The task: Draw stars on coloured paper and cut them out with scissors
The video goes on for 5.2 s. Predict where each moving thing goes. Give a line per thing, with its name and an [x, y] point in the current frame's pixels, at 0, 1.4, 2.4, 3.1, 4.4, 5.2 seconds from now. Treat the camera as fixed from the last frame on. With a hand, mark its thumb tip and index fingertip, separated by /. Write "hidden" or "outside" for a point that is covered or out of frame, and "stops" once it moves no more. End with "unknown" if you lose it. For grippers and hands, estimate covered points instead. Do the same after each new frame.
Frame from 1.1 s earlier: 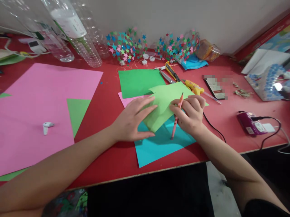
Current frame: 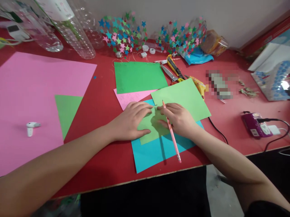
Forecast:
light green paper sheet with a cut notch: [176, 110] [189, 110] stops
pink pencil: [171, 130] [187, 116] [188, 116] [188, 117] [190, 117] [189, 120]
left hand: [152, 130]/[153, 113] [161, 144]/[162, 130] [160, 142]/[157, 128] stops
right hand: [159, 120]/[160, 115] [161, 117]/[161, 117] [162, 117]/[164, 120] stops

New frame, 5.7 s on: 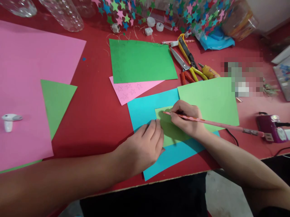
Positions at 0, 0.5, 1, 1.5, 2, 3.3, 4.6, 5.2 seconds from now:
pink pencil: [208, 122] [206, 124] [205, 126] [206, 114] [209, 119] [209, 115] [209, 116] [210, 118]
white earbuds: [10, 121] [10, 121] [10, 121] [10, 121] [10, 121] hidden outside [5, 35]
left hand: [165, 146]/[162, 129] [165, 146]/[162, 128] [166, 146]/[162, 128] [165, 146]/[163, 128] [168, 140]/[165, 126] unknown
right hand: [173, 114]/[174, 118] [170, 117]/[173, 121] [169, 119]/[171, 124] [172, 106]/[172, 109] [171, 110]/[174, 110] [171, 112]/[174, 115] [169, 113]/[173, 117] [172, 114]/[174, 114]

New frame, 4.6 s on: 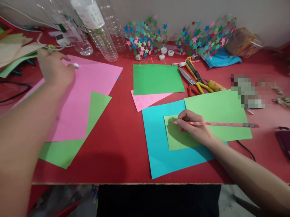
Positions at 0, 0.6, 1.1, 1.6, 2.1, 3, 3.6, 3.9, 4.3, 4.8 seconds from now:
pink pencil: [212, 124] [212, 125] [214, 130] [214, 136] [212, 134] [212, 134] [215, 135] [216, 135] [213, 136] [208, 139]
white earbuds: [75, 65] [83, 70] stops
left hand: [79, 57]/[70, 56] [170, 153]/[175, 141] [168, 154]/[172, 139] stops
right hand: [176, 120]/[179, 124] [178, 121]/[179, 121] [178, 129]/[180, 130] [178, 130]/[178, 132] [176, 130]/[177, 133] [176, 127]/[178, 130] [180, 130]/[182, 133] [180, 131]/[183, 134] [176, 129]/[179, 133] [172, 130]/[175, 132]

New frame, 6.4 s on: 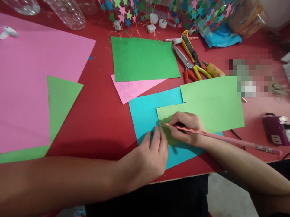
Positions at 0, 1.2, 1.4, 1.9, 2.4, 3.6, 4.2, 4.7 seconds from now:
pink pencil: [215, 137] [217, 117] [217, 117] [216, 117] [221, 119] [213, 122] [216, 124] [222, 124]
right hand: [172, 126]/[176, 131] [177, 114]/[180, 116] [176, 115]/[180, 117] [176, 110]/[181, 112] [180, 113]/[183, 114] [175, 114]/[178, 116] [177, 113]/[180, 116] [179, 112]/[183, 114]

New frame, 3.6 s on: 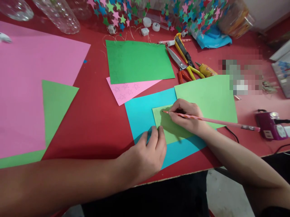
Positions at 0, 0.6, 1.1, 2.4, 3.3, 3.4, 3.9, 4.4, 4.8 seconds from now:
light green paper sheet with a cut notch: [197, 105] [197, 105] [197, 105] [197, 105] [197, 105] [197, 105] [197, 105] [195, 110] [191, 104]
pink pencil: [207, 120] [209, 121] [214, 121] [211, 120] [217, 106] [216, 106] [205, 113] [227, 103] [210, 106]
left hand: [160, 147]/[163, 135] [160, 147]/[163, 135] [160, 148]/[163, 136] [160, 148]/[163, 135] [160, 143]/[163, 133] [160, 140]/[163, 133] [160, 114]/[160, 108] [159, 121]/[162, 114] [155, 116]/[156, 110]
right hand: [171, 114]/[174, 116] [172, 113]/[175, 115] [174, 111]/[179, 113] [172, 115]/[176, 117] [179, 98]/[181, 106] [178, 99]/[180, 106] [175, 105]/[179, 105] [184, 100]/[189, 104] [173, 108]/[176, 107]

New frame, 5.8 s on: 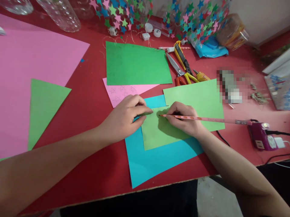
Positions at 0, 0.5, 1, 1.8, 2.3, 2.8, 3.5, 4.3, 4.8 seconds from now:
pink pencil: [203, 119] [203, 119] [207, 120] [209, 121] [200, 122] [201, 122] [208, 122] [202, 125] [212, 117]

